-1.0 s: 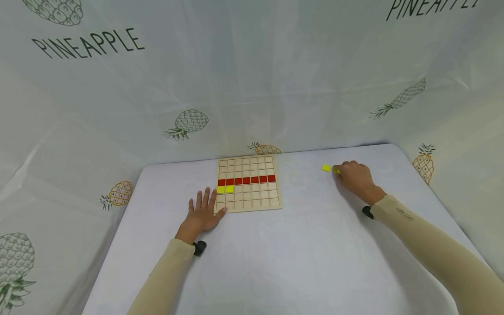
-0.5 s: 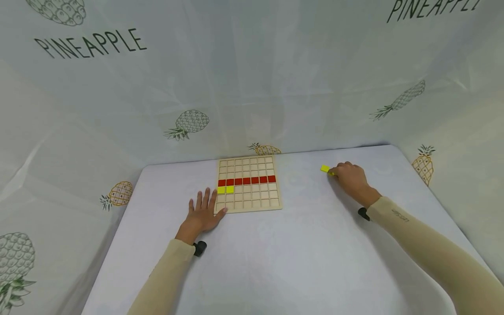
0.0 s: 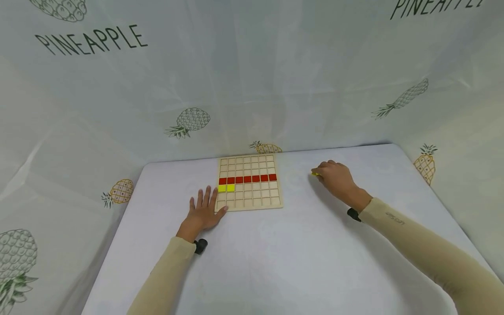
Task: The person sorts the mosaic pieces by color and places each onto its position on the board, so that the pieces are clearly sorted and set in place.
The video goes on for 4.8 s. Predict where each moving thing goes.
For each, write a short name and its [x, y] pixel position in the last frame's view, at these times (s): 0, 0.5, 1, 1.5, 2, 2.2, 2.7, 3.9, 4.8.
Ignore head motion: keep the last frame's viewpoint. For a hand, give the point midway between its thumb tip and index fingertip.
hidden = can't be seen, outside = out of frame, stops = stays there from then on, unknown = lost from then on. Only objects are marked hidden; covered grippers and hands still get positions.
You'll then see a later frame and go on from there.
yellow square mosaic tile: [316, 174] [287, 180] [263, 184] [247, 185] [238, 187] stops
right hand: [319, 175] [288, 181] [265, 185] [247, 187] [238, 186] [237, 188] [241, 191] [260, 187] [318, 170]

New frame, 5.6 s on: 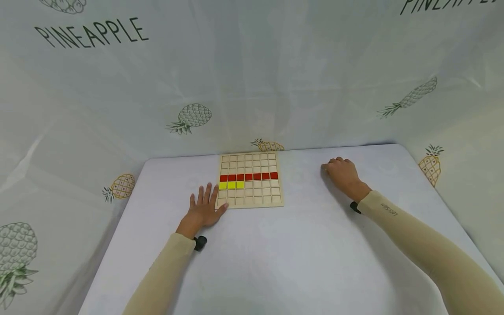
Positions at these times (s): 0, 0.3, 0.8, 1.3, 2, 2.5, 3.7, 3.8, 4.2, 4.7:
yellow square mosaic tile: hidden [325, 169] [309, 173] [288, 179] [266, 185] [253, 184] [247, 186] stops
right hand: [330, 170] [331, 171] [314, 174] [292, 183] [269, 187] [257, 186] [250, 189] [251, 190] [253, 192] [274, 192]

